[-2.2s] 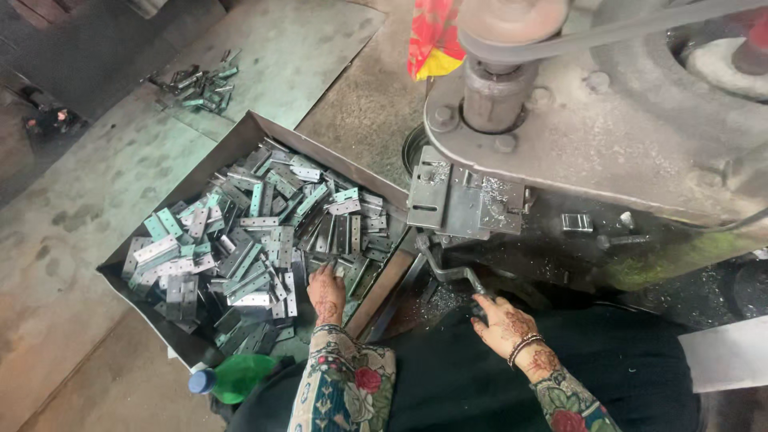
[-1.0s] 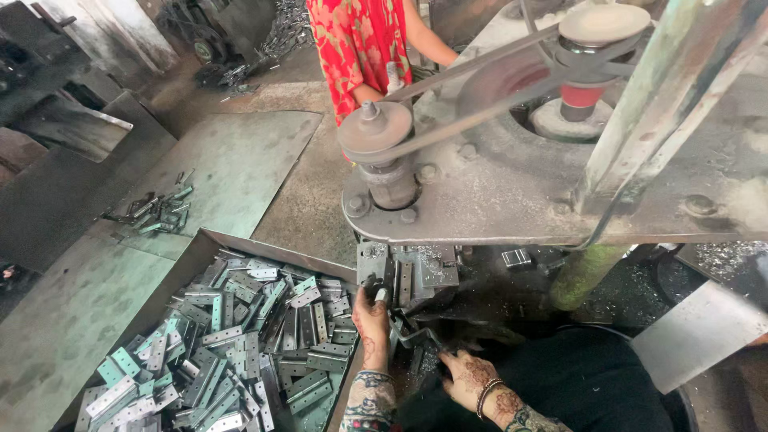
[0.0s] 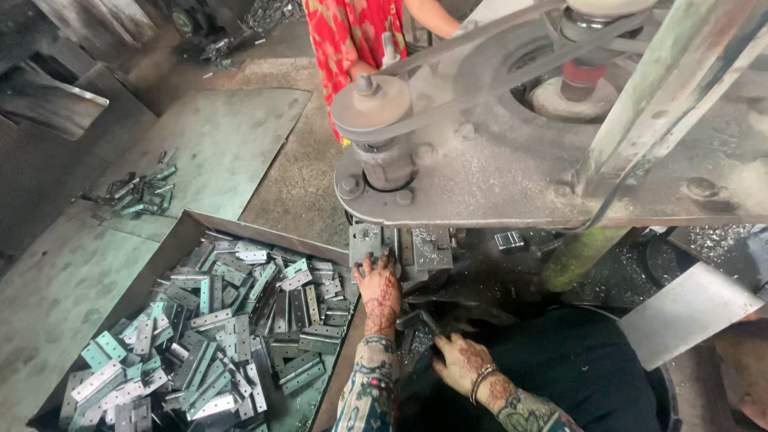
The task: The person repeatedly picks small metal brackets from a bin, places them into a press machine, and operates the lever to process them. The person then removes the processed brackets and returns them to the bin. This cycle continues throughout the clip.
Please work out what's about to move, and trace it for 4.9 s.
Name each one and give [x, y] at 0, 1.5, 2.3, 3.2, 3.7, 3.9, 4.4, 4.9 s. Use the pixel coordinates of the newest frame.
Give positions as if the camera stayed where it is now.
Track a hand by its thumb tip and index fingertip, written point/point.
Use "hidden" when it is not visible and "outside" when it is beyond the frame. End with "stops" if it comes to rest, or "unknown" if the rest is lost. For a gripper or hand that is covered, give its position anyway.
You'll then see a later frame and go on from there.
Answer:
steel hinge bracket: [390, 244] [394, 232] [390, 234] [411, 284] [397, 251] [402, 245] [402, 240] [402, 233]
left hand: [392, 274]/[393, 259] [391, 247]/[392, 237] [396, 254]/[392, 243] [386, 287]/[383, 272] [381, 272]/[368, 248] [399, 285]/[393, 264] [395, 272]/[395, 255] [395, 252]/[393, 241]
right hand: [438, 370]/[439, 346] [437, 364]/[440, 343] [436, 370]/[436, 344] [430, 295]/[430, 271] [414, 275]/[409, 264] [417, 282]/[412, 265] [444, 372]/[443, 342] [439, 363]/[441, 339]

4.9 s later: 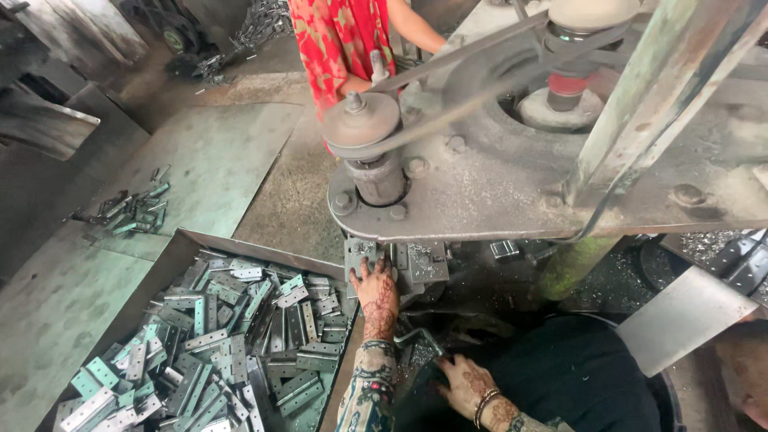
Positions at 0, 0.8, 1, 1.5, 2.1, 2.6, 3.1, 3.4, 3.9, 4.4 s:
bent metal lever handle: [418, 334] [421, 340] [419, 342] [404, 342] [402, 342] [405, 340] [414, 334] [414, 332] [416, 330] [418, 348]
steel hinge bracket: hidden hidden hidden hidden [282, 378] [295, 384] [353, 303] [383, 276] [392, 266] [391, 268]
left hand: [389, 275]/[387, 264] [387, 258]/[387, 248] [382, 280]/[383, 260] [282, 394]/[280, 378] [302, 406]/[297, 376] [305, 402]/[286, 370] [335, 316]/[316, 286] [373, 303]/[371, 273] [389, 301]/[388, 286] [392, 295]/[387, 280]
right hand: [436, 387]/[437, 362] [446, 401]/[439, 373] [445, 398]/[439, 369] [436, 383]/[433, 355] [436, 382]/[433, 356] [434, 380]/[430, 353] [436, 384]/[431, 354] [431, 383]/[425, 353] [437, 386]/[433, 356] [446, 408]/[435, 373]

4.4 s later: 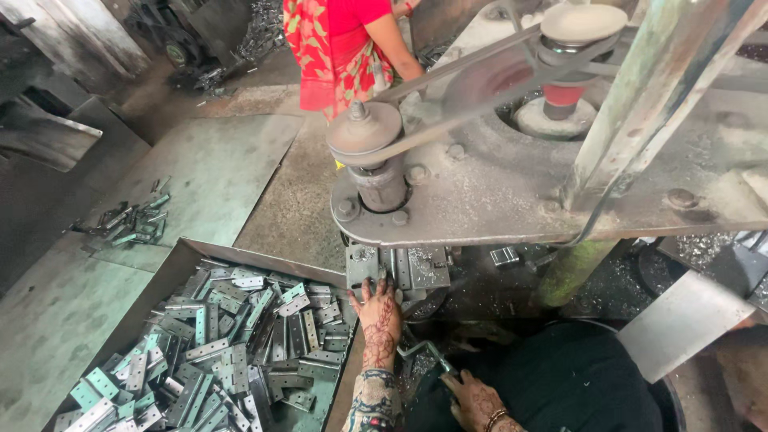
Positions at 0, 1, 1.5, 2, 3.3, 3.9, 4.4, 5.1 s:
steel hinge bracket: [395, 268] [394, 256] [396, 260] [390, 266] [404, 289] [394, 273] [395, 272] [393, 266]
left hand: [396, 295]/[391, 279] [387, 271]/[388, 254] [388, 262]/[390, 252] [399, 298]/[392, 283] [366, 307]/[358, 284] [394, 300]/[390, 292] [397, 296]/[392, 293] [391, 284]/[389, 273]
right hand: [452, 406]/[441, 371] [450, 398]/[443, 367] [454, 405]/[446, 374] [433, 387]/[438, 364] [427, 294]/[429, 282] [441, 388]/[434, 355] [443, 398]/[440, 366] [454, 408]/[441, 372]

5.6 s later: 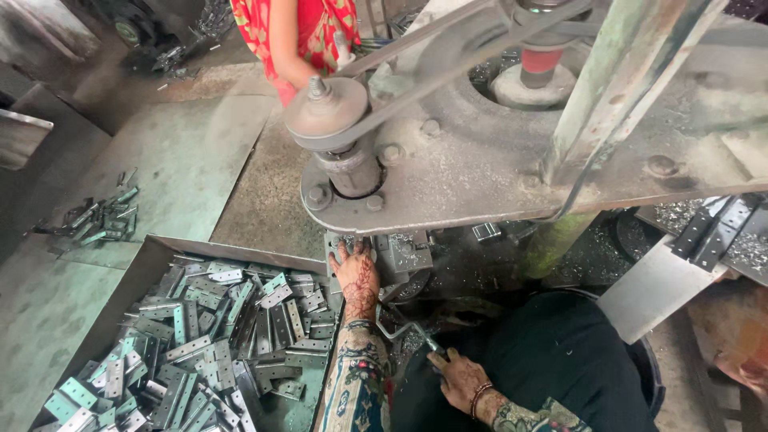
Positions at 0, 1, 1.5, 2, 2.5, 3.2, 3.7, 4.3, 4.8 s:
steel hinge bracket: hidden hidden hidden [283, 369] [266, 352] [373, 256] [374, 255] stops
left hand: [371, 253]/[368, 245] [289, 341]/[278, 325] [303, 370]/[289, 356] [305, 366]/[267, 374] [271, 355]/[238, 348] [370, 291]/[368, 269] [373, 281]/[370, 259] [369, 275]/[369, 261] [371, 258]/[367, 248]
right hand: [439, 378]/[426, 348] [428, 374]/[423, 343] [429, 367]/[422, 337] [430, 369]/[422, 338] [428, 370]/[421, 340] [424, 365]/[418, 338] [426, 372]/[424, 345] [431, 382]/[425, 353] [427, 381]/[426, 353]

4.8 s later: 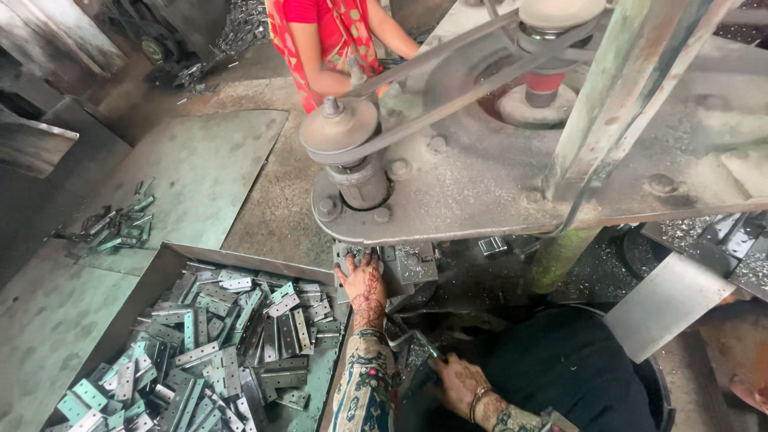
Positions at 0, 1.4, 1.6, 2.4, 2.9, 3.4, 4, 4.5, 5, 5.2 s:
steel hinge bracket: [382, 256] [389, 273] [383, 275] [386, 271] [384, 257] [382, 254] [383, 251] [381, 244] [382, 247] hidden
left hand: [379, 265]/[375, 255] [379, 307]/[378, 287] [374, 302]/[373, 283] [375, 291]/[364, 269] [382, 286]/[380, 272] [384, 280]/[379, 267] [381, 269]/[378, 254] [376, 253]/[375, 244] [381, 252]/[377, 238] [375, 282]/[367, 259]
right hand: [433, 389]/[433, 361] [427, 369]/[424, 345] [427, 364]/[424, 339] [408, 285]/[402, 274] [434, 381]/[427, 347] [448, 390]/[435, 358] [449, 386]/[433, 356] [444, 383]/[430, 352] [452, 388]/[439, 358] [441, 377]/[436, 347]

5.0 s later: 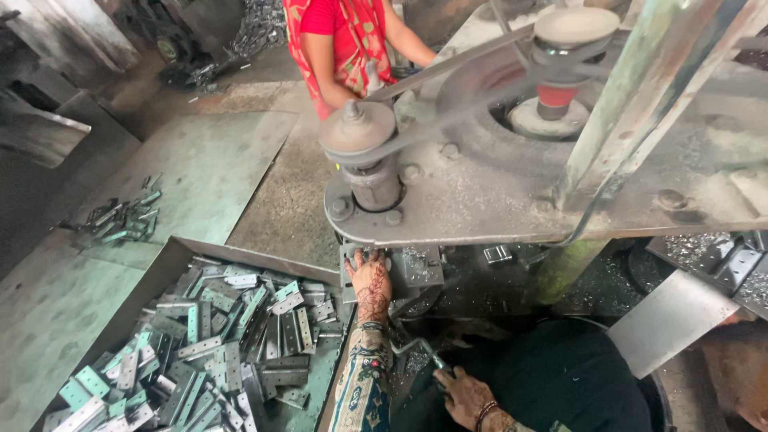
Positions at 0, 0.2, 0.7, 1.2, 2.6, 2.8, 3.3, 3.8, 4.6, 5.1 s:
bent metal lever handle: [416, 343] [411, 335] [404, 339] [408, 339] [407, 326] [409, 327] [410, 349] [413, 333] [408, 337] [408, 337]
steel hinge bracket: hidden hidden [283, 371] [283, 371] [385, 268] [389, 266] [387, 269] [387, 254] stops
left hand: [385, 260]/[382, 247] [377, 290]/[371, 267] [296, 384]/[268, 382] [292, 376]/[249, 390] [382, 304]/[379, 277] [385, 300]/[382, 279] [388, 293]/[381, 273] [383, 280]/[382, 261] [386, 268]/[380, 256] [385, 273]/[381, 263]
right hand: [448, 403]/[437, 371] [439, 390]/[435, 360] [433, 384]/[429, 355] [438, 384]/[431, 353] [432, 379]/[425, 352] [432, 380]/[426, 354] [447, 411]/[432, 375] [444, 395]/[434, 364] [434, 391]/[430, 368] [434, 390]/[430, 364]

